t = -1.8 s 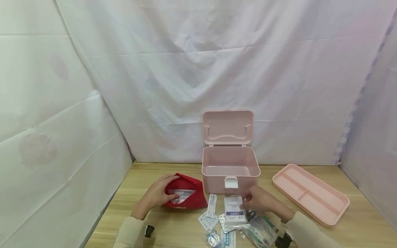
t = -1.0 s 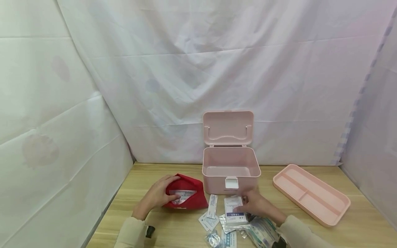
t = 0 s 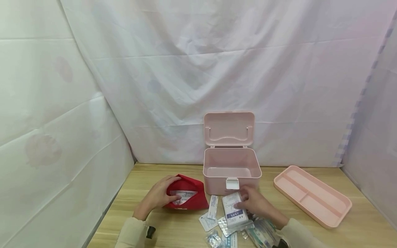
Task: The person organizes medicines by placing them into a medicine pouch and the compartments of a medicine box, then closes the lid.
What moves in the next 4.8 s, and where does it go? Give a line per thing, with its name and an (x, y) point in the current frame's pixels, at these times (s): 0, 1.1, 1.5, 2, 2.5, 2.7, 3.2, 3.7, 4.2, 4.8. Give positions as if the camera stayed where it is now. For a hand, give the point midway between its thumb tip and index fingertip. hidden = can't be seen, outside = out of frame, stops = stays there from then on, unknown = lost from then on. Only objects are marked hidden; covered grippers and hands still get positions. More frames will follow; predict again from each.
white gauze packet with purple label: (234, 210) (223, 215) (218, 209) (205, 190) (187, 178) (182, 176) (180, 181) (181, 184) (179, 187) (177, 190)
right hand: (237, 202) (221, 203) (215, 196) (203, 180) (185, 169) (181, 168) (178, 175) (181, 178) (179, 184) (175, 187)

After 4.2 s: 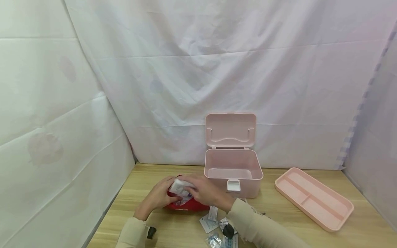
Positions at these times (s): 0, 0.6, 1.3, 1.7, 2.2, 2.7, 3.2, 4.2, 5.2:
white gauze packet with purple label: (181, 188) (178, 191) (177, 192) (175, 192) (175, 192) (174, 192) (174, 193) (174, 193) (184, 194)
red medicine pouch: (187, 200) (184, 200) (181, 200) (181, 200) (180, 201) (179, 201) (179, 201) (179, 201) (187, 195)
right hand: (180, 185) (176, 188) (177, 192) (176, 194) (177, 196) (177, 195) (177, 192) (176, 196) (211, 207)

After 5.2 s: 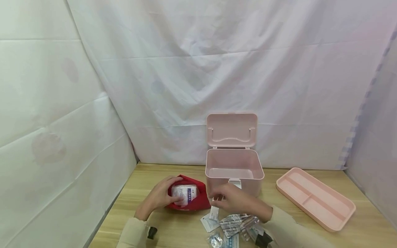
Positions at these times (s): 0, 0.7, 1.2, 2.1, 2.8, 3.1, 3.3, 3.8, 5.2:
right hand: (212, 206) (234, 210) (248, 208) (243, 212) (243, 211) (245, 212) (245, 212) (245, 213) (238, 207)

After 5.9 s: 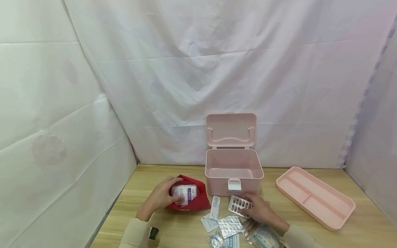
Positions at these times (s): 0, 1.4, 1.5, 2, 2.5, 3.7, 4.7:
white wrapped adhesive bandage strip: (215, 207) (215, 207) (215, 207) (215, 206) (214, 204) (215, 204) (217, 193)
right hand: (240, 208) (218, 214) (217, 214) (214, 211) (216, 210) (218, 209) (217, 195)

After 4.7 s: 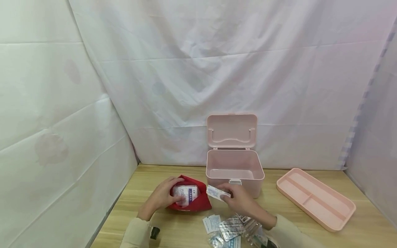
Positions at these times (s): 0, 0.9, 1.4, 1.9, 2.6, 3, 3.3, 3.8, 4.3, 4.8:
white wrapped adhesive bandage strip: (218, 194) (205, 184) (188, 188) (182, 192) (181, 195) hidden hidden hidden hidden hidden
right hand: (218, 195) (205, 184) (188, 188) (186, 193) (187, 198) (187, 201) (188, 202) (188, 198) (204, 209) (215, 219)

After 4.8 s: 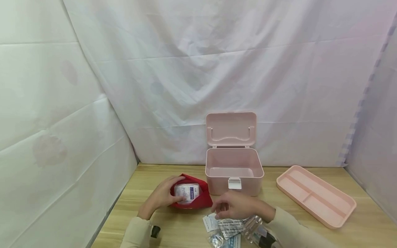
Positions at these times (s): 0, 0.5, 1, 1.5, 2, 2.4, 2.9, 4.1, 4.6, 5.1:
small square white wipe sachet: (213, 222) (213, 222) (213, 222) (213, 221) (214, 220) (214, 218) (215, 214) (209, 200) (201, 189) (194, 182)
right hand: (214, 218) (216, 219) (214, 219) (214, 223) (214, 220) (213, 217) (214, 214) (208, 200) (200, 188) (193, 180)

